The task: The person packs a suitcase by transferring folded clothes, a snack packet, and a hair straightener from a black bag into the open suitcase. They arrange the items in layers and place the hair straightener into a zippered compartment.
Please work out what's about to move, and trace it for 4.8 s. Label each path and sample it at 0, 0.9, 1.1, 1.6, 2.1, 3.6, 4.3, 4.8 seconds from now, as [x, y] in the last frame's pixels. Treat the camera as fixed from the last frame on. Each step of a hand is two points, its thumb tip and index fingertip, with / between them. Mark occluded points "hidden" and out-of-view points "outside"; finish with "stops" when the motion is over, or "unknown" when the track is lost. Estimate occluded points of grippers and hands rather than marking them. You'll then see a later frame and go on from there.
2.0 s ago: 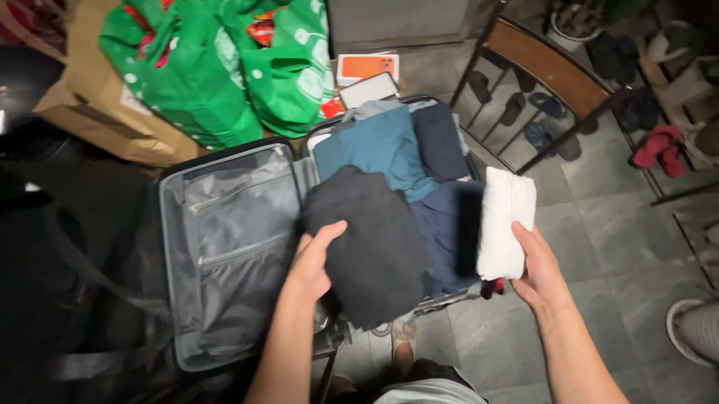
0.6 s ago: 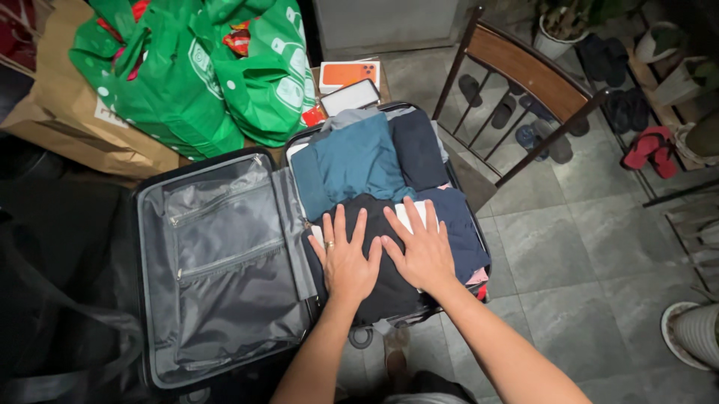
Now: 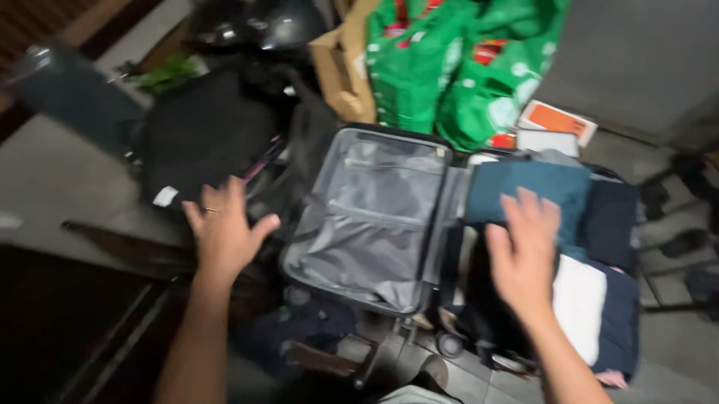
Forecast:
grey plastic pouch: hidden [243, 216] [243, 216] [255, 223] [233, 159] [680, 264] [592, 222] [591, 203]
black tote bag: [225, 140] [289, 219] [288, 219] [294, 210] [256, 159] stops
left hand: [279, 222]/[256, 190] [224, 246]/[228, 219] [239, 234]/[218, 208] [236, 221]/[232, 208] [219, 175]/[236, 156] [588, 299]/[599, 266] [581, 294]/[582, 259] [286, 200]/[244, 172]
right hand: [489, 233]/[501, 203] [244, 234]/[223, 220] [286, 198]/[285, 202] [264, 236]/[271, 223] [239, 146]/[240, 141] outside [574, 238]/[609, 205] [549, 206]/[581, 183]

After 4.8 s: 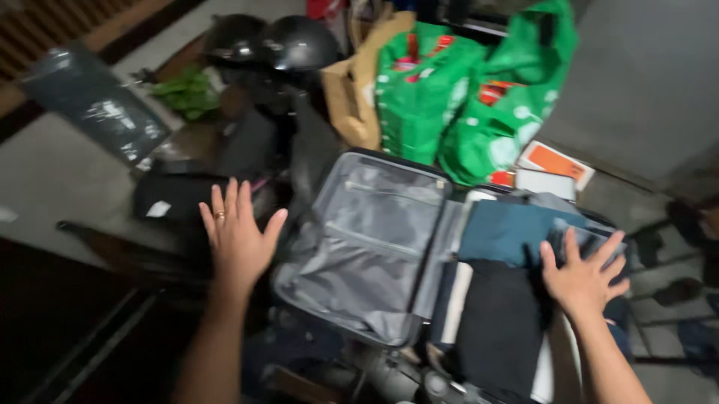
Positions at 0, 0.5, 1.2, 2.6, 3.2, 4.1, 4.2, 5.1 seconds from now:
black tote bag: [247, 168] [290, 213] [286, 218] [290, 215] [172, 140] stops
black and pink hair straightener: [231, 190] [231, 190] hidden hidden [173, 105] [94, 96] [90, 97] [245, 195]
bunch of orange and white packets: hidden hidden hidden hidden hidden [117, 87] [135, 65] [282, 137]
left hand: [284, 212]/[245, 179] [271, 260]/[279, 245] [249, 204]/[259, 187] [259, 183]/[268, 166] [158, 145]/[159, 117] [111, 116]/[114, 97] [117, 121]/[120, 101] [251, 201]/[253, 193]
right hand: [540, 245]/[572, 226] [298, 226]/[292, 176] [300, 251]/[305, 244] [282, 183]/[294, 165] [287, 167]/[293, 164] [132, 127]/[118, 69] [144, 110]/[131, 46] [268, 156]/[289, 136]

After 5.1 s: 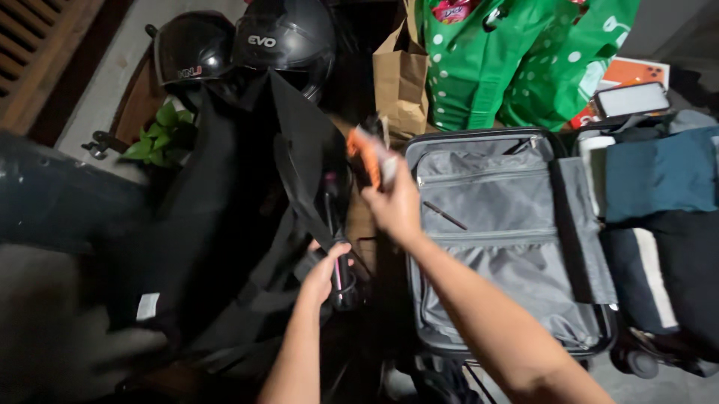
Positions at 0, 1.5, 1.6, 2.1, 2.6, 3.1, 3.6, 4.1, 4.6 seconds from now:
black tote bag: [230, 230] [230, 230] [230, 230] [230, 230] [230, 230] [230, 230] [230, 230] [230, 230] [228, 199]
black and pink hair straightener: [337, 241] [518, 240] [519, 242] [366, 201] [358, 197] [347, 223] [340, 208] [332, 213] [334, 207]
bunch of orange and white packets: [371, 157] [368, 193] stops
thin dark cosmetic pencil: [445, 215] [445, 215] [445, 215] [445, 215] [442, 217] [423, 230] hidden hidden hidden
left hand: [346, 245]/[335, 232] [489, 287]/[482, 217] [491, 291]/[483, 221] [370, 232]/[355, 210] [363, 224]/[347, 202] [357, 251]/[342, 241] [356, 233]/[341, 220] [223, 250]/[148, 227] [196, 259]/[204, 286]
right hand: [369, 189]/[386, 154] [515, 257]/[512, 212] [515, 255]/[510, 213] [450, 224]/[447, 216] [453, 229]/[452, 216] [419, 231]/[420, 232] [380, 243]/[381, 241] [347, 277]/[328, 238] [355, 260]/[331, 231]

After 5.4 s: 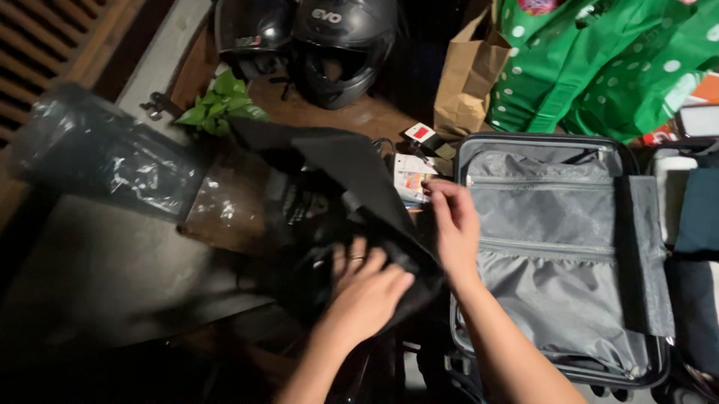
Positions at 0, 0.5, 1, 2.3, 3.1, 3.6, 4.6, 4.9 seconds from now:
black tote bag: [343, 224] [329, 240] [310, 227] [323, 186] [291, 239] [282, 253] [243, 257] [215, 250]
pink box with small cosmetics: [308, 185] [308, 185] [308, 185] [327, 179] [298, 186] [434, 227] hidden hidden
left hand: [404, 287]/[395, 276] [285, 275]/[278, 244] [270, 169]/[284, 159] [279, 154]/[297, 131] [257, 138]/[271, 113] [173, 163]/[188, 128] [145, 190]/[144, 149] [151, 194]/[150, 153]
right hand: [427, 211]/[432, 187] [405, 201]/[403, 167] [386, 148]/[398, 128] [291, 152]/[312, 144] [307, 176]/[305, 165] [463, 224]/[459, 198] [437, 191]/[434, 185] [245, 208]/[232, 190]

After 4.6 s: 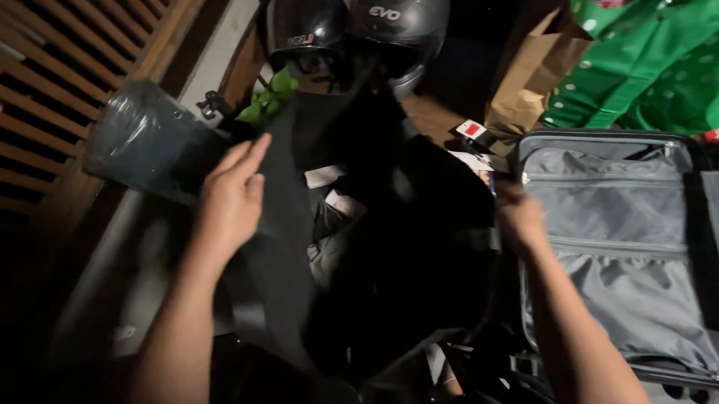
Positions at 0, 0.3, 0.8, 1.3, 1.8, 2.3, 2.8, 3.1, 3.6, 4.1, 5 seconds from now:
black tote bag: [365, 241] [344, 235] [338, 211] [347, 213] [350, 256] [354, 256] [346, 242] [349, 235] [374, 233] [373, 205] [379, 216]
bunch of small white boxes: [335, 193] [335, 193] [317, 175] [323, 188] [317, 178] [542, 172] [480, 191] [476, 182] [479, 217] stops
left hand: [260, 174]/[266, 133] [266, 178]/[272, 137] [250, 198]/[256, 151] [261, 181]/[263, 143] [264, 177]/[260, 137] [271, 178]/[265, 139] [271, 184]/[260, 140] [270, 183]/[259, 139] [285, 186]/[276, 138] [300, 197]/[294, 147] [324, 207]/[315, 162]
right hand: [514, 183]/[510, 176] [337, 195]/[324, 177] [328, 199]/[329, 165] [331, 209]/[330, 182] [327, 208]/[326, 180] [521, 184]/[507, 136] [463, 200]/[488, 173] [483, 174]/[497, 153] [426, 206]/[409, 197] [326, 231]/[344, 213] [375, 295]/[374, 288]

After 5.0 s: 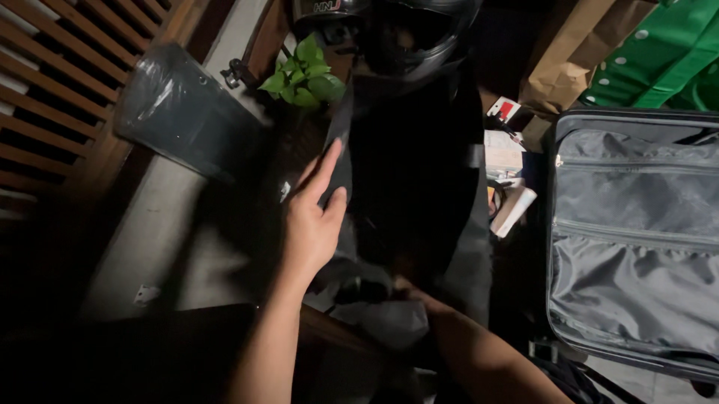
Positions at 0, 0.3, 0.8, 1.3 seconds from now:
black tote bag: [404, 202] [396, 209] [346, 236] [342, 252]
grey-green cloth: hidden [358, 229] [491, 125] [482, 164]
left hand: [345, 191]/[337, 141] [323, 192]/[311, 142] [277, 198]/[266, 144] [252, 238]/[244, 180]
right hand: [389, 282]/[389, 275] [384, 254]/[386, 247] [579, 149]/[618, 127] [510, 163]/[527, 158]

